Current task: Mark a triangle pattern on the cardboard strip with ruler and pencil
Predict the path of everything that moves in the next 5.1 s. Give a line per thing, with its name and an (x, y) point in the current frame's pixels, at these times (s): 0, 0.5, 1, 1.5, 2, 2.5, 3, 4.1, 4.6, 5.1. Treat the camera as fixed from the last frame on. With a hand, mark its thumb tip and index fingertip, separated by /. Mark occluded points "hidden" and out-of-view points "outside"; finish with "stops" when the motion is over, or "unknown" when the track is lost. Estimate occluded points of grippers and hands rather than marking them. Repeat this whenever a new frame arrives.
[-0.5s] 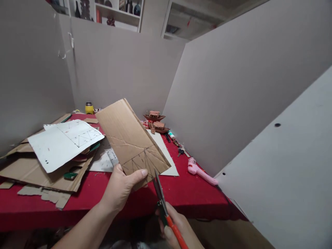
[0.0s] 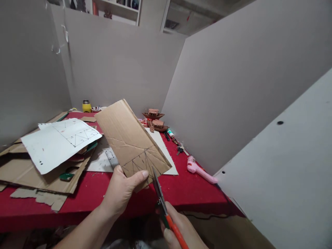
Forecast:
brown cardboard strip with drawn triangles: (132, 145) (133, 148) (133, 146) (131, 149) (133, 151) (134, 151) (136, 154) (139, 157) (125, 148) (126, 148)
scissors with orange and green handles: (163, 206) (163, 204) (162, 203) (162, 204) (164, 205) (163, 204) (164, 203) (167, 205) (177, 211) (188, 217)
left hand: (150, 170)/(145, 156) (151, 171)/(145, 158) (152, 171)/(146, 161) (143, 162)/(137, 148) (147, 166)/(138, 149) (143, 161)/(136, 148) (145, 165)/(138, 150) (148, 166)/(141, 151) (134, 154)/(128, 143) (135, 160)/(132, 146)
right hand: (161, 229)/(155, 210) (161, 223)/(159, 223) (163, 220)/(162, 228) (160, 223)/(162, 230) (163, 221)/(165, 232) (164, 225)/(165, 233) (163, 222)/(164, 228) (164, 224)/(169, 233) unknown

